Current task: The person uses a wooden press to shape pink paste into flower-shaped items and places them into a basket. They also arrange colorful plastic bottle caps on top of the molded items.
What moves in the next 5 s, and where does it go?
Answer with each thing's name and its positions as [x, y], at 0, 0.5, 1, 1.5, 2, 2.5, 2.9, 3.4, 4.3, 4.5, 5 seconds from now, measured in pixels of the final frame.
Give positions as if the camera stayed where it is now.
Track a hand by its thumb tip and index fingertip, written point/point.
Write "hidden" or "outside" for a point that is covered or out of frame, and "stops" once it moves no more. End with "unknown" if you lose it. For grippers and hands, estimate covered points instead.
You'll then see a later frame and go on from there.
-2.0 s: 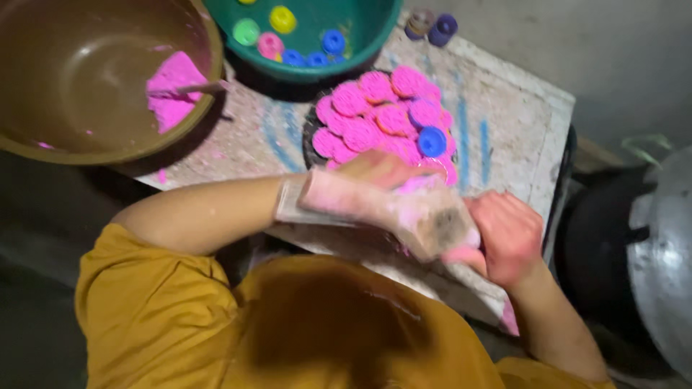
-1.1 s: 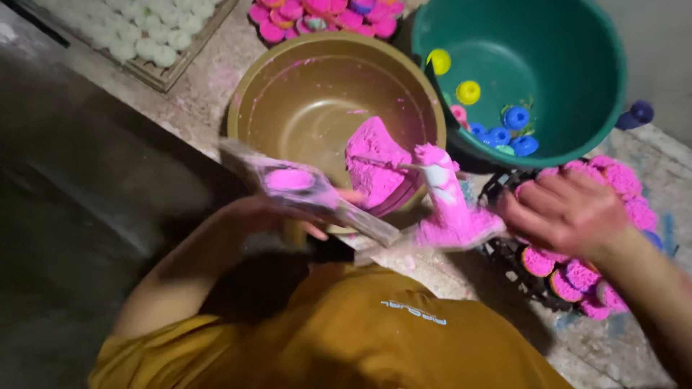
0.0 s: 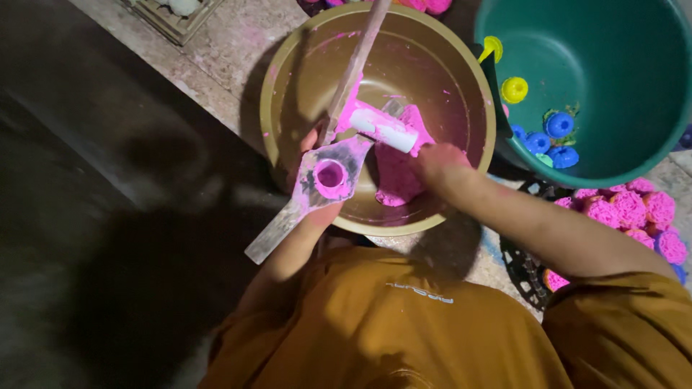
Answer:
wooden press with brass nozzle: [337, 146] [339, 132] [436, 159] [431, 145] [430, 139] [410, 132] [412, 141] [419, 137] [379, 89] [383, 88] [389, 81]
wooden-handled knife: [416, 160] [427, 199] [467, 173] [465, 178] [460, 176] [466, 167] [447, 183] [446, 182] [441, 117] [409, 159] [415, 153]
left hand: [363, 160]/[344, 122] [358, 154]/[328, 108] [429, 182]/[431, 144] [416, 180]/[427, 120] [408, 175]/[422, 111] [394, 134]/[407, 91] [406, 167]/[409, 113] [408, 167]/[417, 107] [393, 124]/[365, 65] [396, 119]/[354, 47] [383, 98]/[344, 31]
right hand: [430, 181]/[429, 174] [441, 212]/[437, 202] [527, 201]/[488, 180] [520, 223]/[491, 183] [500, 210]/[487, 178] [575, 230]/[530, 182] [487, 223]/[469, 192] [483, 217]/[470, 182] [483, 187]/[482, 145] [429, 201]/[432, 170] [431, 191]/[434, 164]

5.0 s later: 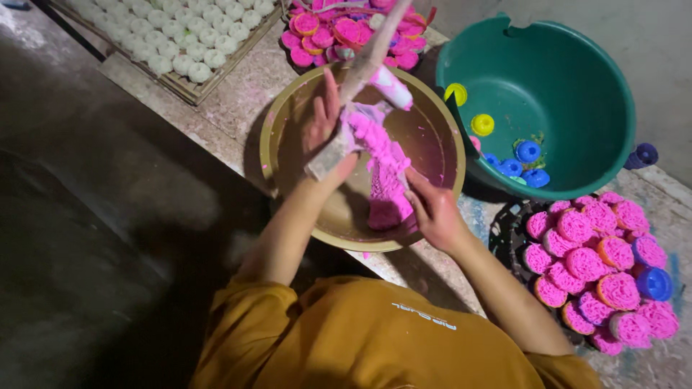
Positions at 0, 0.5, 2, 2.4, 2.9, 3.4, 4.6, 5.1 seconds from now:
wooden press with brass nozzle: [362, 103] [499, 181] outside outside outside outside outside outside
wooden-handled knife: [395, 168] hidden [467, 190] stops
round black woven tray: [575, 272] [575, 272] [617, 269] [610, 267] [616, 259] [616, 259] [632, 257] [614, 263]
pale green mold with pink paste: hidden hidden hidden hidden [549, 291] [524, 306] [527, 246] [508, 249]
left hand: [360, 118]/[321, 64] [434, 228]/[444, 229] [533, 282]/[511, 254] [526, 231]/[524, 210] [518, 238]/[511, 225] [536, 289]/[543, 291] [565, 257]/[555, 238] [545, 259]/[535, 240]
right hand: [409, 196]/[409, 172] [546, 199]/[566, 141] outside outside outside outside outside outside

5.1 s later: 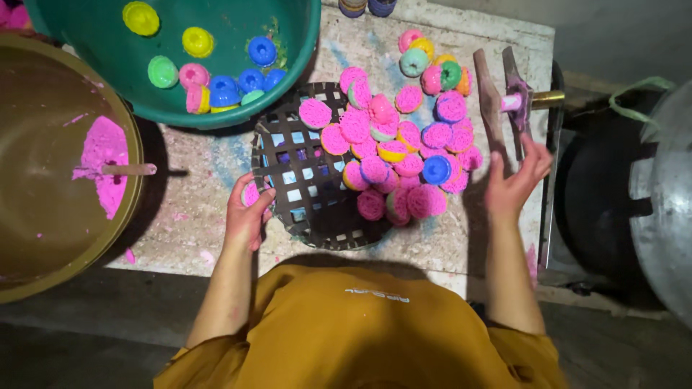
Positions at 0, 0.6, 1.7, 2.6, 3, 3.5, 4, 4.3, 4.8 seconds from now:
round black woven tray: [330, 165] [323, 169] [308, 180] [309, 190] [280, 191] [296, 186] [288, 200] [276, 204] [269, 198]
pale green mold with pink paste: [251, 193] [245, 194] [232, 208] [240, 219] [202, 228] [220, 228] [195, 179] [189, 198] [166, 261]
pale mold with pink paste: [315, 113] [315, 113] [315, 113] [315, 113] [258, 131] [275, 138] [268, 155] [248, 164] [237, 158]
yellow mold with pink paste: [335, 138] [335, 138] [335, 138] [335, 138] [294, 140] [307, 144] [301, 160] [282, 166] [245, 164]
pink mold with pink paste: hidden hidden [351, 130] [351, 130] [315, 126] [336, 128] [326, 145] [306, 147] [297, 141]
yellow mold with pink paste: hidden hidden hidden hidden [327, 148] [348, 153] [338, 164] [320, 165] [312, 161]
left hand: [273, 192]/[260, 175] [266, 194]/[255, 177] [250, 205]/[238, 192] [250, 218]/[239, 187] [214, 235]/[206, 203] [223, 228]/[216, 201] [178, 156]/[209, 150] [181, 170]/[209, 176] [145, 255]/[159, 243]
right hand: [495, 157]/[522, 140] [448, 176]/[453, 167] [368, 133]/[367, 116] [374, 244]/[373, 231] [346, 249]/[350, 239] [351, 254]/[357, 231] [349, 256]/[353, 233] [346, 255]/[346, 231] [346, 250]/[343, 246]

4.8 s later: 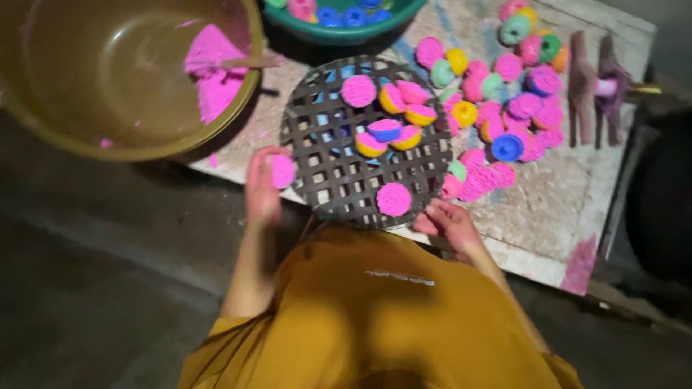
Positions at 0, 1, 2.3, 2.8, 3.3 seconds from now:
round black woven tray: [367, 144] [362, 147] [362, 147] [353, 137] [367, 132]
pale green mold with pink paste: [281, 171] [262, 153] [245, 142] stops
pale mold with pink paste: [358, 91] [358, 91] [328, 95] [319, 88] [345, 69]
yellow mold with pink paste: [391, 98] [391, 98] [391, 98] [391, 98] [368, 58]
pink mold with pink paste: [412, 92] [403, 101] [346, 87] [346, 87] [362, 74]
yellow mold with pink paste: [421, 115] [417, 121] [412, 119] [389, 82] [414, 78]
left hand: [268, 158]/[280, 151] [282, 165]/[232, 140] [322, 115]/[298, 75] [278, 121]/[292, 113] [277, 77]/[311, 64]
right hand: [433, 209]/[427, 206] [423, 99]/[432, 80] [393, 89]/[407, 62] [424, 83]/[424, 73] [444, 146]/[449, 126]

